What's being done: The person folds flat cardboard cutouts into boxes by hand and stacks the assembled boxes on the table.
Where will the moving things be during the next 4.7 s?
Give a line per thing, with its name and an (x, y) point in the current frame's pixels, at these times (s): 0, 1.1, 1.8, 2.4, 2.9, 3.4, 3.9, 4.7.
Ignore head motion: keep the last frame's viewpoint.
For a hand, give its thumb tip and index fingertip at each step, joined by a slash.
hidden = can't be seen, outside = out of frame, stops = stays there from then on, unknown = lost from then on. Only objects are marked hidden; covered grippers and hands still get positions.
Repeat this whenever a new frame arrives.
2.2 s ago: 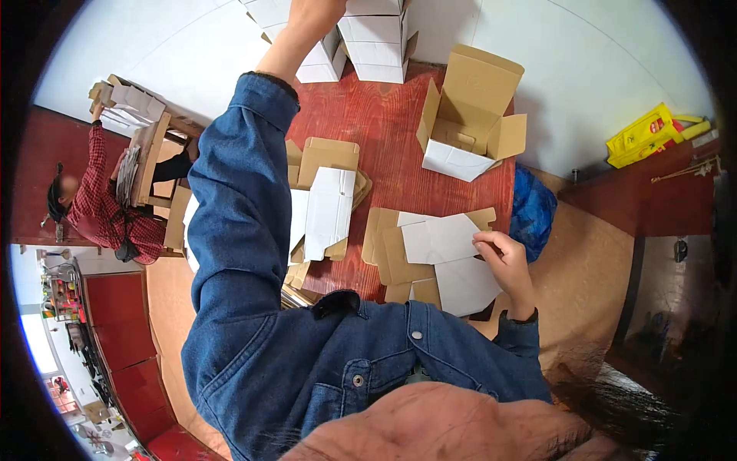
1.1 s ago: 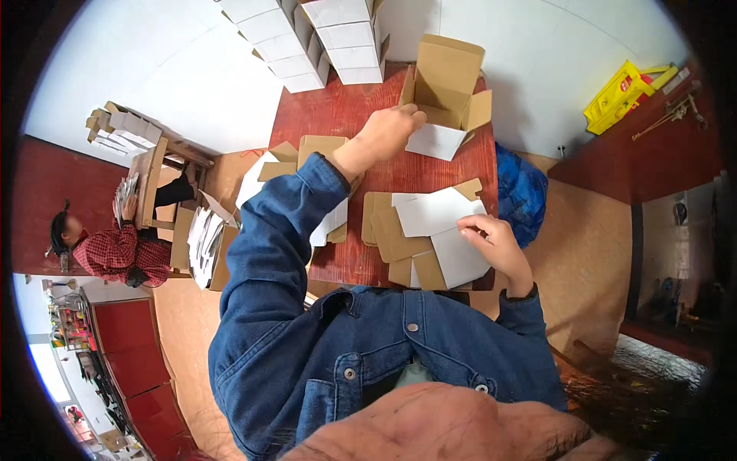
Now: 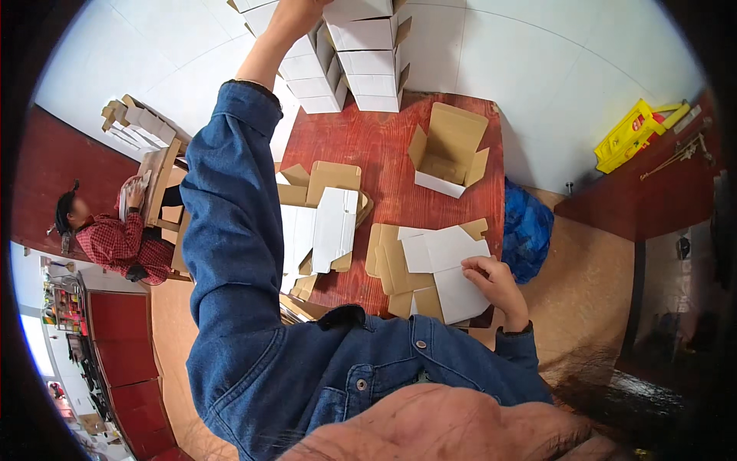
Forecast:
white assembled cardboard box: (448, 154) (448, 153) outside outside outside outside outside hidden
left hand: (318, 5)/(314, 9) (423, 189)/(433, 175) outside outside outside (333, 36)/(321, 25) (353, 26)/(333, 8) (349, 19)/(339, 10)
right hand: (469, 272)/(466, 266) (466, 281)/(463, 273) (464, 283)/(461, 275) (472, 276)/(470, 268) (472, 274)/(471, 265) (479, 160)/(478, 134) outside outside

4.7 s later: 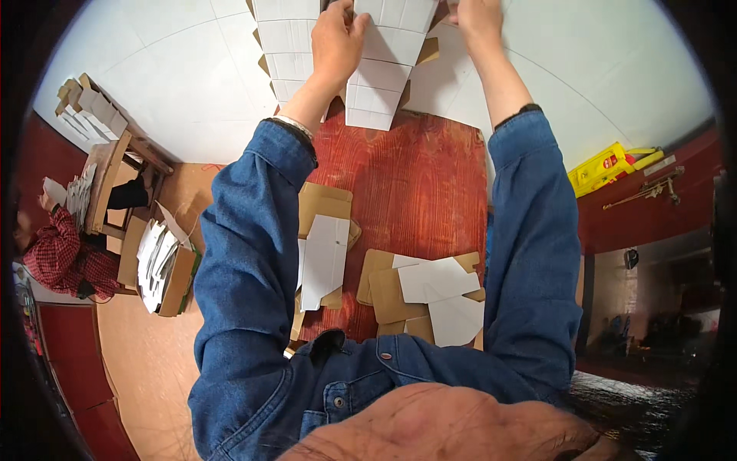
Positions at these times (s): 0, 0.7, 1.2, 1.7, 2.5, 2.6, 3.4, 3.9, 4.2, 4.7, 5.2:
flat white and brown cardboard cutout: (427, 282) (427, 282) (427, 282) (427, 282) (427, 282) (427, 282) (426, 292) (438, 307) (425, 320) (419, 293) (418, 364)
left hand: (368, 21)/(357, 8) (368, 22)/(359, 6) (364, 37)/(342, 9) (352, 213)/(357, 187) (351, 416)/(362, 384) (351, 417)/(361, 387) unknown
right hand: outside outside outside (501, 229)/(499, 222) (483, 299)/(492, 278) (468, 309)/(482, 283) (446, 306)/(472, 292) (493, 309)/(482, 310) (477, 314)/(467, 311) (483, 329)/(477, 319) (461, 370)/(463, 363)

